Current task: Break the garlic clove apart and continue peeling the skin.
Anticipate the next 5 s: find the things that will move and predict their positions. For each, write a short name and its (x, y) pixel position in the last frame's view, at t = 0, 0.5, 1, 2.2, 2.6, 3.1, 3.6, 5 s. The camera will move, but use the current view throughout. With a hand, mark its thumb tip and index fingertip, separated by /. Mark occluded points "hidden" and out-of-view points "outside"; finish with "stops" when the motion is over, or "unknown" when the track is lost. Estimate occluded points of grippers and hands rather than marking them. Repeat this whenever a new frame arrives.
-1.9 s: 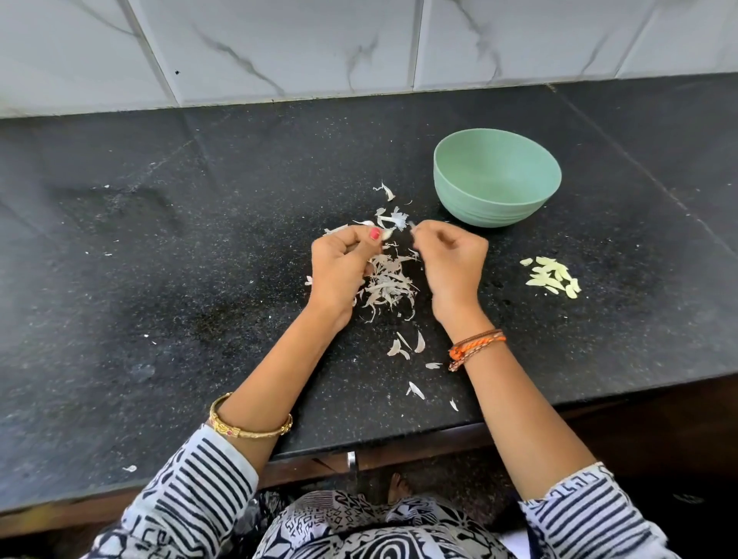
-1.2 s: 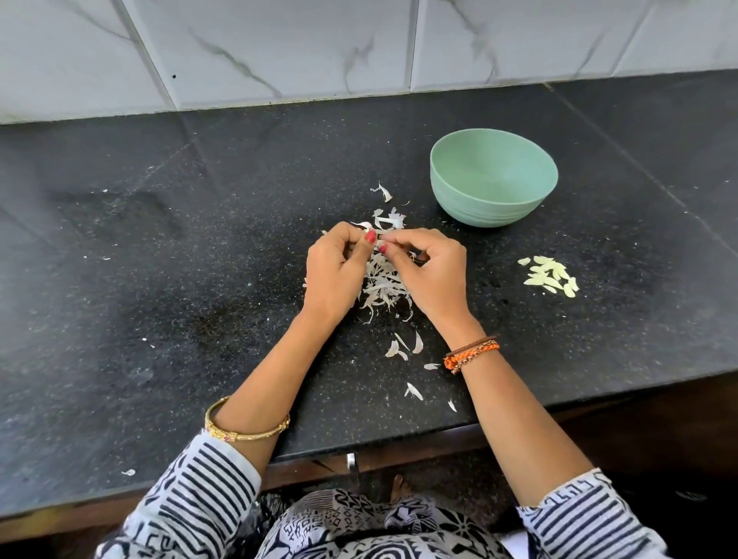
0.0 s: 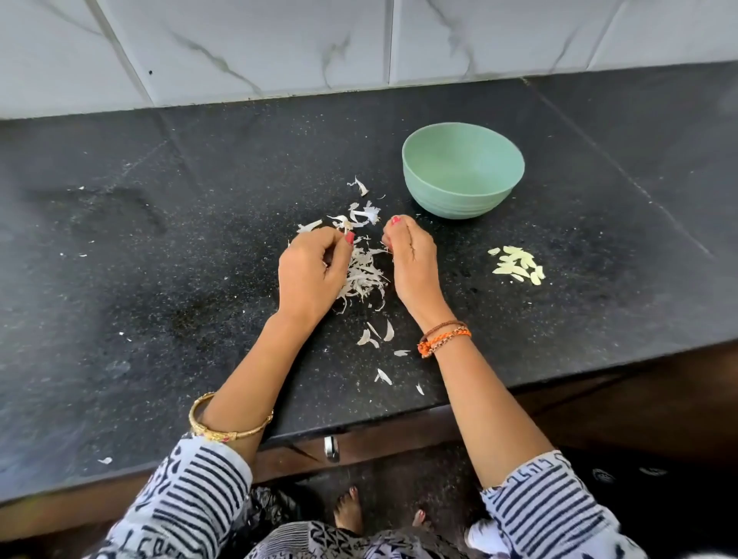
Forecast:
small garlic clove: (389, 234) (412, 259) (517, 255) hidden hidden hidden hidden hidden
left hand: (344, 231)/(341, 258) (360, 244)/(351, 260) (356, 252)/(343, 270) (266, 226)/(284, 209) (274, 218)/(288, 199) (329, 220)/(331, 207) (322, 209)/(324, 197) (318, 216)/(286, 190)
right hand: (394, 220)/(386, 244) (404, 264)/(403, 250) (535, 258)/(525, 238) (323, 229)/(317, 226) (311, 225)/(316, 237) (346, 211)/(338, 219) (331, 205)/(327, 199) (330, 219)/(326, 206)

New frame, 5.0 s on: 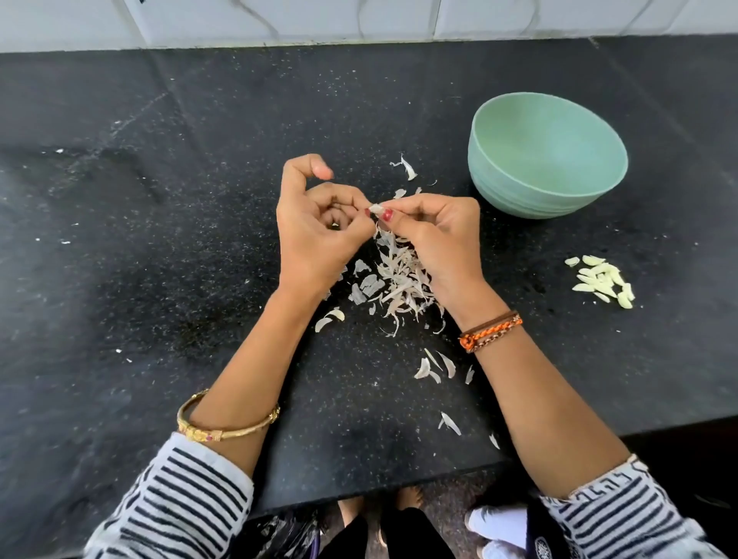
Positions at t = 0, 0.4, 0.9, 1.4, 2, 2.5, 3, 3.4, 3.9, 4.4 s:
small garlic clove: (377, 210) (382, 204) (387, 211) (401, 208) (392, 221) (404, 197) (390, 211) (396, 207) (399, 204) (394, 211)
left hand: (368, 211)/(332, 176) (376, 203)/(383, 192) (377, 209)/(386, 206) (394, 214)/(386, 211) (386, 223)/(380, 237) (367, 206)/(348, 241) (380, 212)/(389, 210) (389, 209)/(401, 208) (391, 204)/(400, 210) (390, 219)/(391, 225)
right hand: (380, 214)/(377, 197) (390, 205)/(380, 200) (389, 219)/(383, 212) (415, 204)/(394, 198) (406, 217)/(390, 224) (409, 197)/(398, 191) (396, 208)/(388, 201) (405, 205)/(397, 197) (408, 202)/(397, 197) (406, 212)/(392, 209)

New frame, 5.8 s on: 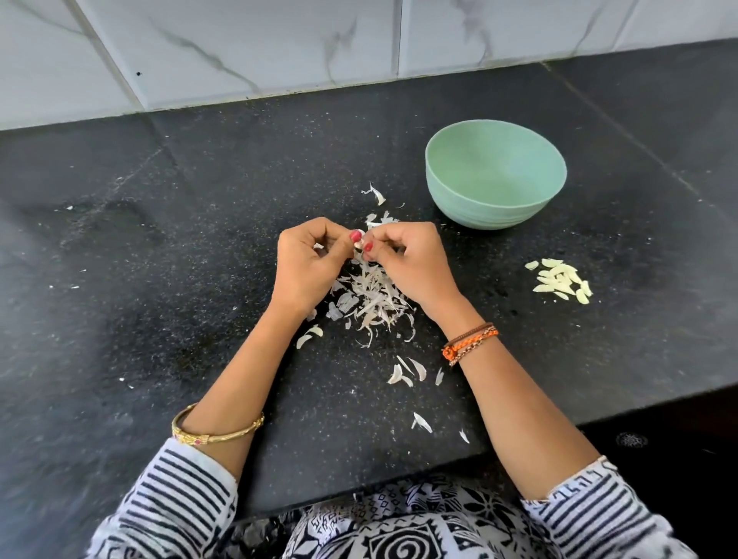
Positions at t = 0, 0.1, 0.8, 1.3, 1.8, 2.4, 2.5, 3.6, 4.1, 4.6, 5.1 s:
small garlic clove: (361, 239) (361, 237) (363, 226) (363, 226) (364, 222) (333, 310) (333, 310) (374, 234) (371, 253) stops
left hand: (358, 228)/(358, 241) (353, 228)/(350, 246) (366, 230)/(369, 232) (355, 230)/(362, 227) (338, 224)/(345, 229) (314, 212)/(321, 210) (314, 212)/(322, 212) (368, 237)/(375, 230) (363, 257)/(365, 264) (362, 257)/(361, 264) (359, 258)/(355, 268)
right hand: (363, 241)/(356, 245) (367, 236)/(358, 241) (370, 229)/(365, 215) (375, 223)/(367, 216) (367, 227)/(360, 215) (352, 251)/(357, 254) (342, 264)/(343, 267) (385, 232)/(383, 208) (389, 241)/(383, 228) (389, 239)/(382, 229) (385, 246)/(376, 232)

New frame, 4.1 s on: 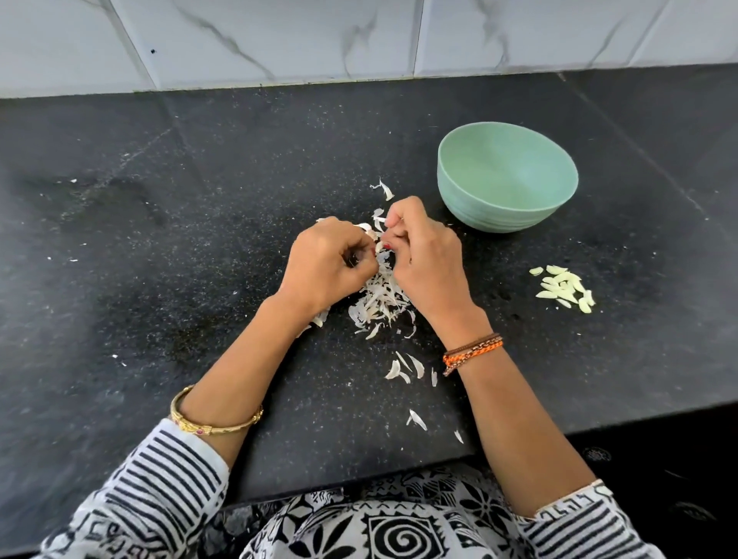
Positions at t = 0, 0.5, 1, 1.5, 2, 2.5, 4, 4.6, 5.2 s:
small garlic clove: (378, 247) (380, 251) (376, 252) (392, 247) (390, 243) (393, 244) (362, 227) (376, 242) (449, 253)
left hand: (370, 250)/(371, 258) (368, 249)/(367, 257) (365, 251)/(360, 261) (340, 231)/(344, 246) (395, 241)/(391, 233) (391, 240)/(393, 225) (350, 218)/(357, 216) (370, 227)/(362, 260) (373, 240)/(361, 275)
right hand: (396, 236)/(391, 223) (396, 234)/(390, 223) (392, 241)/(384, 226) (397, 244)/(393, 232) (395, 242)/(394, 224) (392, 242)/(398, 220) (393, 245)/(373, 238) (381, 244)/(379, 244) (451, 249)/(446, 257)

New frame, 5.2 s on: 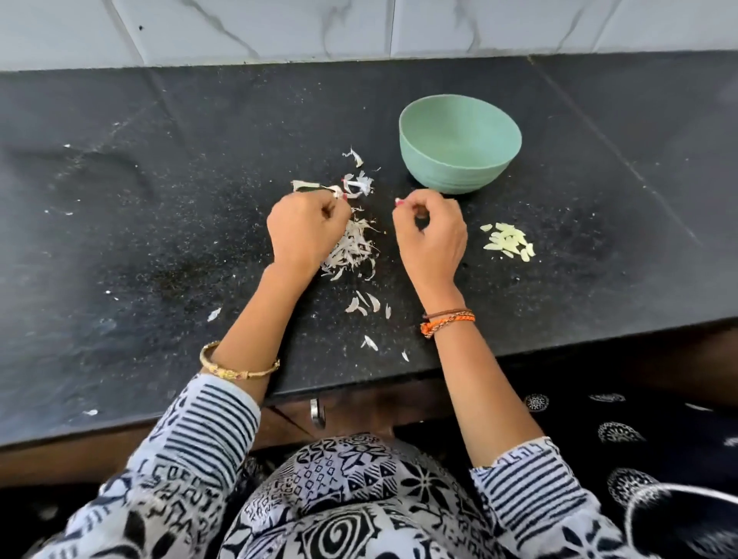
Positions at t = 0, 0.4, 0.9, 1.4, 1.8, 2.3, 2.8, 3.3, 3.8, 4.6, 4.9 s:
small garlic clove: (400, 202) (458, 206) (501, 229) hidden hidden hidden hidden hidden hidden hidden hidden
small garlic clove: hidden hidden hidden hidden hidden hidden hidden hidden (327, 189) (349, 158) (350, 149)
left hand: (337, 194)/(327, 226) (355, 202)/(335, 241) (365, 225)/(366, 223) (301, 192)/(319, 178) (275, 189)/(298, 170) (267, 187)/(284, 173) (294, 169)/(306, 154) (322, 182)/(323, 163) (322, 179)/(326, 178) (343, 157)/(345, 153) (342, 155)/(329, 139)
right hand: (403, 201)/(400, 209) (462, 198)/(453, 217) (521, 235)/(510, 216) (407, 211)/(402, 196) (316, 237)/(321, 201) (328, 192)/(325, 187) (364, 165)/(344, 148) (345, 179)/(338, 174) (365, 174)/(344, 165) (356, 155)/(347, 151) (348, 159)/(347, 140)

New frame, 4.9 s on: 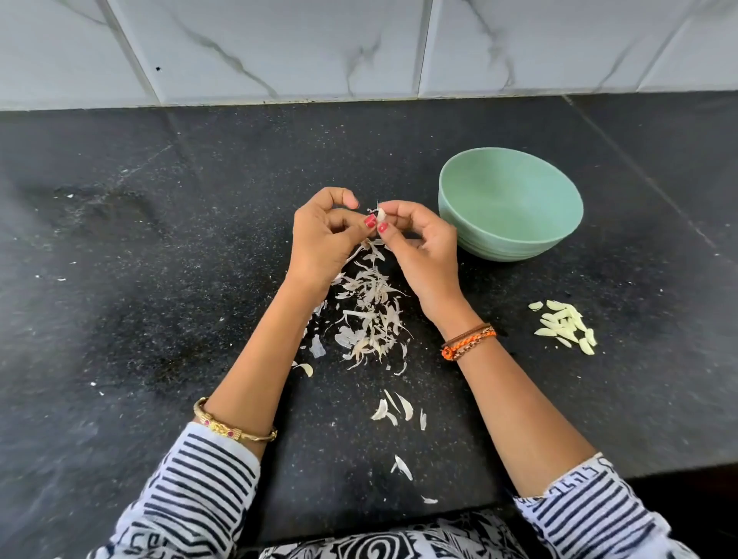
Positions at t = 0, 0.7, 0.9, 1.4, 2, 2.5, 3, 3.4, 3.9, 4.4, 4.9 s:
small garlic clove: (379, 217) (378, 221) (377, 222) (389, 244) (397, 263) (394, 259) (400, 245) (395, 244) (388, 248) (379, 246) (390, 245)
left hand: (369, 221)/(356, 207) (369, 215)/(379, 214) (372, 219)/(381, 218) (380, 242)/(394, 248) (387, 263)/(394, 266) (385, 250)/(388, 252) (371, 231)/(371, 228) (385, 237)/(393, 235) (381, 247)/(388, 247) (372, 248)/(381, 258) (380, 240)/(386, 253)
right hand: (377, 225)/(376, 208) (389, 225)/(382, 216) (389, 224)/(381, 213) (399, 246)/(413, 209) (396, 266)/(415, 220) (392, 263)/(397, 228) (403, 247)/(396, 232) (403, 246)/(402, 234) (399, 250)/(393, 247) (392, 249)/(380, 241) (402, 244)/(386, 237)

